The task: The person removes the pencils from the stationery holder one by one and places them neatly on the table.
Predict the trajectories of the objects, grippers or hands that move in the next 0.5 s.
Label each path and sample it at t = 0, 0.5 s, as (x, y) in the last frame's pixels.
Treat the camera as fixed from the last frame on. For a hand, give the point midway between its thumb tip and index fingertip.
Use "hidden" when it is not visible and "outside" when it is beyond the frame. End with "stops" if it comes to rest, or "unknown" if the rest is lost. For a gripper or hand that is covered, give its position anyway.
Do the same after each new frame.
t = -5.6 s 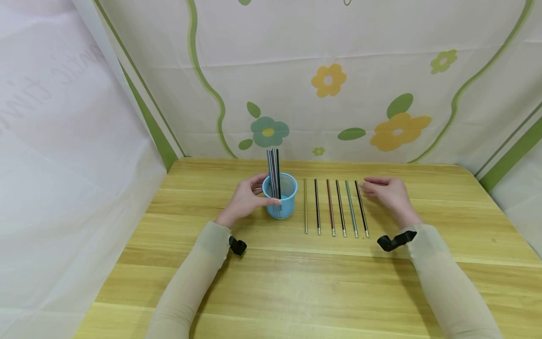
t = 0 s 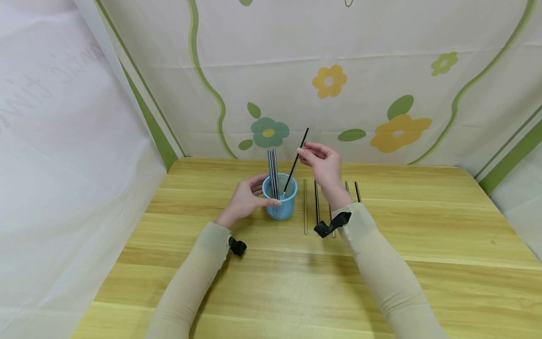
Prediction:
black and gold striped pencil: (296, 162) (306, 156)
right hand: (301, 146) (314, 138)

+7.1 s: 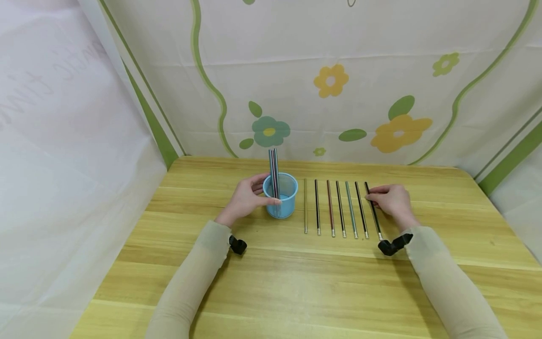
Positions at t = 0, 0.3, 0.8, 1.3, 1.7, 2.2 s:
right hand: (370, 194) (370, 195) (370, 194) (370, 194) (371, 192) (370, 179)

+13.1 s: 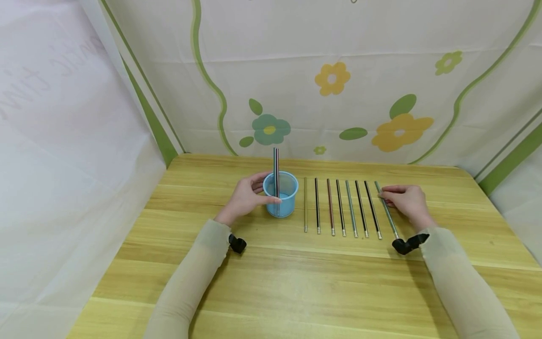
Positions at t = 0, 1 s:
right hand: (384, 191) (375, 171)

